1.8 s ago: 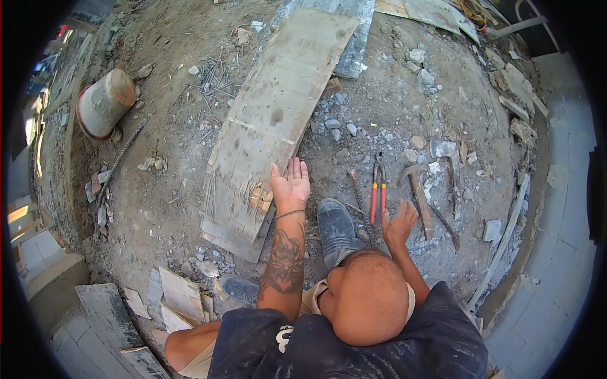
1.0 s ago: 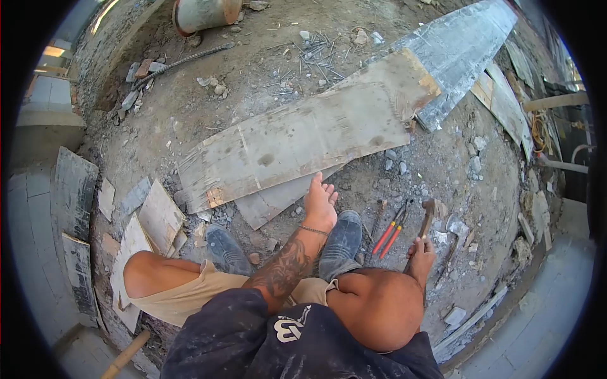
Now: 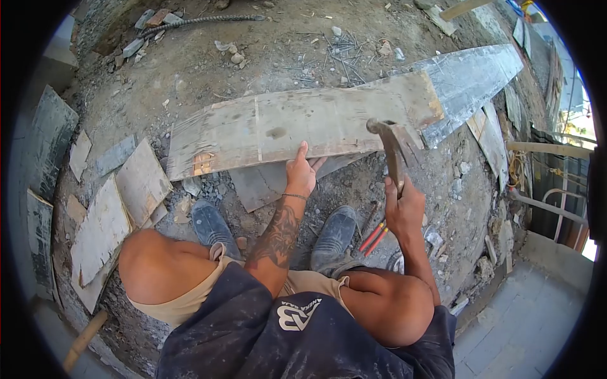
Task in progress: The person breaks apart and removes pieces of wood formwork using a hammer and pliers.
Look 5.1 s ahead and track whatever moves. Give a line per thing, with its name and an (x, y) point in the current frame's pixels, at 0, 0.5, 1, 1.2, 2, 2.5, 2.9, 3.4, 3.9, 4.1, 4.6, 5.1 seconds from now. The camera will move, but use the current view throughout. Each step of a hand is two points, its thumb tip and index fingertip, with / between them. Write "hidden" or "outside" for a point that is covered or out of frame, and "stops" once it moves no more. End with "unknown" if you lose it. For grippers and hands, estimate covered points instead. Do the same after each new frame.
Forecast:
claw hammer: (394, 161) (398, 152) (383, 223) (376, 210) (372, 226) (372, 226) (372, 226) (372, 226) (377, 221) (381, 218) (387, 213) (342, 172)
pale plywood strip with a splintered end: (294, 126) (290, 126) (305, 91) (313, 93) (320, 82) (40, 221) (80, 255) (88, 241) stops
plywood strip with one grey and one brown face: (332, 166) (332, 166) (332, 166) (332, 166) (332, 166) (332, 166) (332, 166) (332, 166) (332, 166) (332, 166) (361, 122) (327, 114)
left hand: (304, 142)/(307, 140) (304, 142)/(309, 143) (293, 113)/(299, 115) (291, 115)/(297, 114) (320, 98)/(325, 98) (27, 209)/(49, 219) (88, 239)/(85, 243) (99, 231)/(86, 233) (302, 144)/(290, 143) (284, 179)/(281, 191) (261, 157)/(265, 161) (268, 146)/(277, 150)
right hand: (388, 183)/(392, 182) (385, 170)/(394, 167) (378, 232)/(384, 234) (370, 211)/(382, 198) (457, 112)/(486, 114) (215, 66)/(223, 56) (109, 197)/(111, 177) (357, 138)/(359, 124) (368, 233)/(380, 224) (371, 231)/(380, 224) (375, 229)/(377, 225) (341, 185)/(344, 184)

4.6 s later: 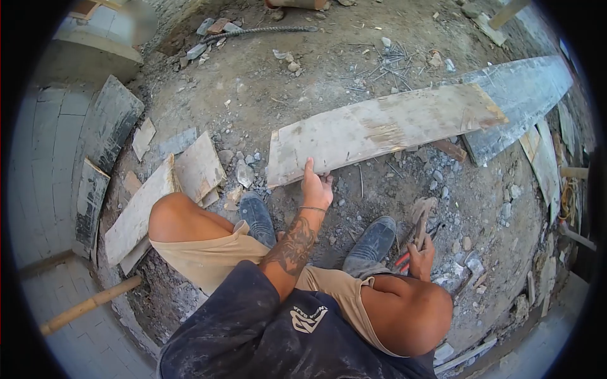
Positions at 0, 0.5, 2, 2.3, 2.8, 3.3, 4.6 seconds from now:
claw hammer: (421, 226) (362, 171) (353, 159) (354, 164) (390, 186) (368, 175) (356, 144)
plywood strip with one grey and one brown face: (389, 126) (376, 119) (372, 119) (376, 121) (383, 127) (379, 122) (374, 127)
left hand: (308, 159)/(313, 163) (314, 149)/(324, 153) (320, 156)/(334, 166) (320, 156)/(330, 163) (336, 161)/(338, 164) (334, 155)/(337, 157) (335, 158)/(336, 163)
right hand: (410, 243)/(413, 239) (371, 188)/(376, 188) (362, 179)/(368, 187) (366, 183)/(373, 188) (395, 204)/(399, 209) (376, 194)/(383, 194) (370, 170)/(377, 177)

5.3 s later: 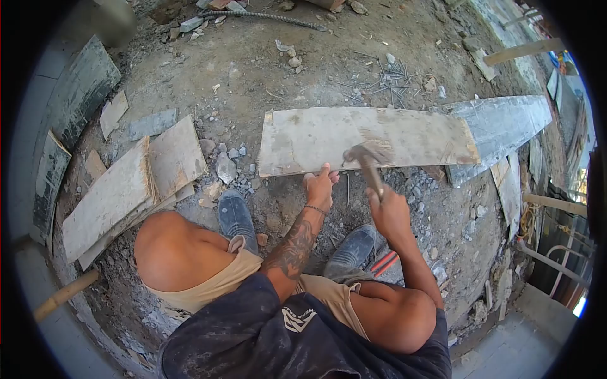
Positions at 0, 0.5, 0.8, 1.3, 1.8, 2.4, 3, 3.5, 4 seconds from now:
claw hammer: (372, 178) (369, 179) (406, 161) (395, 191) (380, 187) (386, 178) (382, 212) (350, 206) (340, 146)
plywood strip with one grey and one brown face: (370, 137) (366, 140) (367, 140) (371, 138) (374, 138) (372, 139) (390, 128) (393, 113) (402, 108)
left hand: (326, 167)/(323, 171) (327, 170)/(323, 172) (327, 171)/(324, 174) (322, 160)/(325, 163) (325, 161)/(324, 163) (327, 166)/(327, 168) (331, 138)/(334, 143) (325, 114)/(301, 126) (324, 100)/(312, 99)
right hand: (375, 192)/(382, 198) (373, 187)/(380, 192) (386, 176)/(387, 185) (387, 202)/(388, 210) (384, 197)/(384, 203) (377, 194)/(381, 199) (382, 222)/(381, 233) (351, 215)/(356, 218) (339, 158)/(343, 164)

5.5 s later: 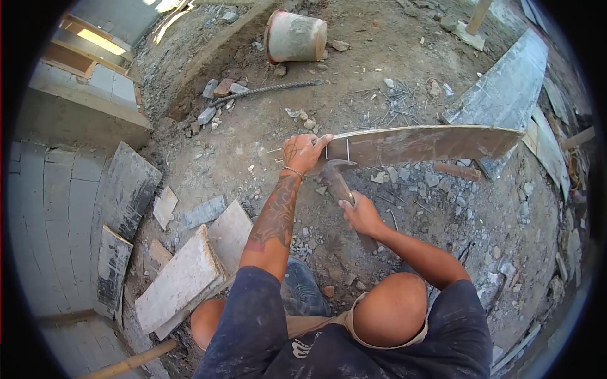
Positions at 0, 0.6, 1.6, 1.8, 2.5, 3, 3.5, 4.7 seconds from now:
claw hammer: (342, 192) (446, 205) (443, 227) (444, 231) (415, 234) (432, 233) (427, 238) (414, 236)
plywood strip with one grey and one brown face: (408, 144) (457, 135) (445, 142) (454, 140) (440, 137) (425, 123) (203, 202) (187, 272)
left hand: (330, 138)/(315, 148) (421, 156)/(401, 169) (441, 142)/(430, 147) (455, 150)/(441, 150) (429, 137)/(416, 145) (408, 119)/(396, 123) (139, 224)/(134, 230) (202, 213)/(191, 216)
right hand: (340, 202)/(345, 204) (440, 221)/(441, 221) (438, 241)/(439, 241) (439, 244)/(440, 242) (405, 250)/(407, 251) (420, 247)/(420, 249) (421, 244)/(422, 243) (414, 238)/(419, 238)

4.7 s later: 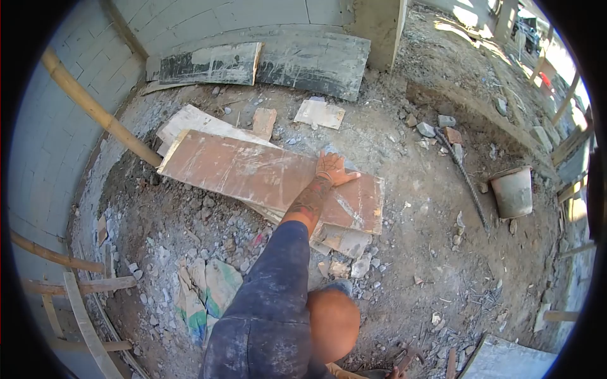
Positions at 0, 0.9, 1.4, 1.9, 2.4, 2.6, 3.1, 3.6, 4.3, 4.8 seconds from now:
claw hammer: (402, 366) (403, 365) (405, 363) outside outside outside outside hidden hidden hidden
plywood strip with one grey and one brown face: (275, 176) (272, 168) (263, 173) (303, 188) hidden hidden hidden hidden hidden hidden
left hand: (359, 179)/(341, 161) (342, 147)/(320, 146) (305, 171)/(301, 156) (321, 166)/(319, 153) (456, 268)/(465, 261) (475, 333)/(482, 330) (483, 370)/(486, 357) unknown
right hand: (396, 364)/(395, 367) (391, 368)/(395, 370) (395, 366)/(392, 369) (396, 378)/outside outside outside outside outside outside outside

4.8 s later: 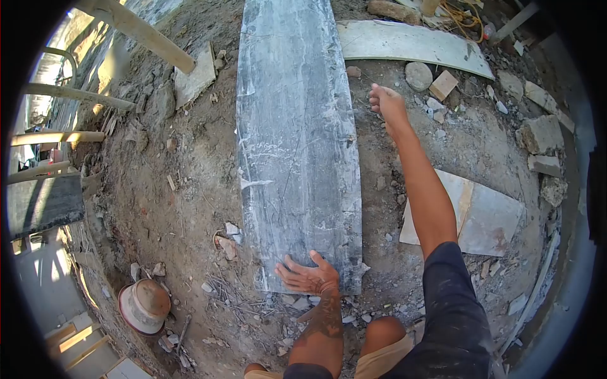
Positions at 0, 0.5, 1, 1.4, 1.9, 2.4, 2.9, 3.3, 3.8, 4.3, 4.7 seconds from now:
long blue-grey board: (297, 123) (297, 123) (297, 123) (297, 123) (297, 123) (301, 138) (293, 92) (294, 105) (295, 135) (282, 177) (282, 177)
narrow white plank: (410, 44) (410, 44) (410, 44) (410, 44) (410, 44) (410, 44) (409, 43) (420, 50) (443, 89) (476, 204) (384, 312)
left hand: (310, 252)/(286, 258) (312, 251)/(286, 258) (312, 252)/(286, 258) (312, 250)/(285, 256) (312, 249)/(285, 255) (321, 295)/(310, 301) (323, 280)/(337, 275) (311, 296)/(327, 280) (311, 303)/(319, 285) (326, 303)/(332, 292) outside/(315, 377)
right hand: (375, 89)/(373, 93) (361, 51)/(359, 51) (366, 51)/(366, 54) (342, 75)/(347, 75) (438, 165)/(442, 159) (373, 57)/(376, 64) (377, 53)/(376, 59) (398, 57)/(398, 65) (451, 92)/(448, 97) (515, 188)/(511, 189) (355, 333)/(361, 330)

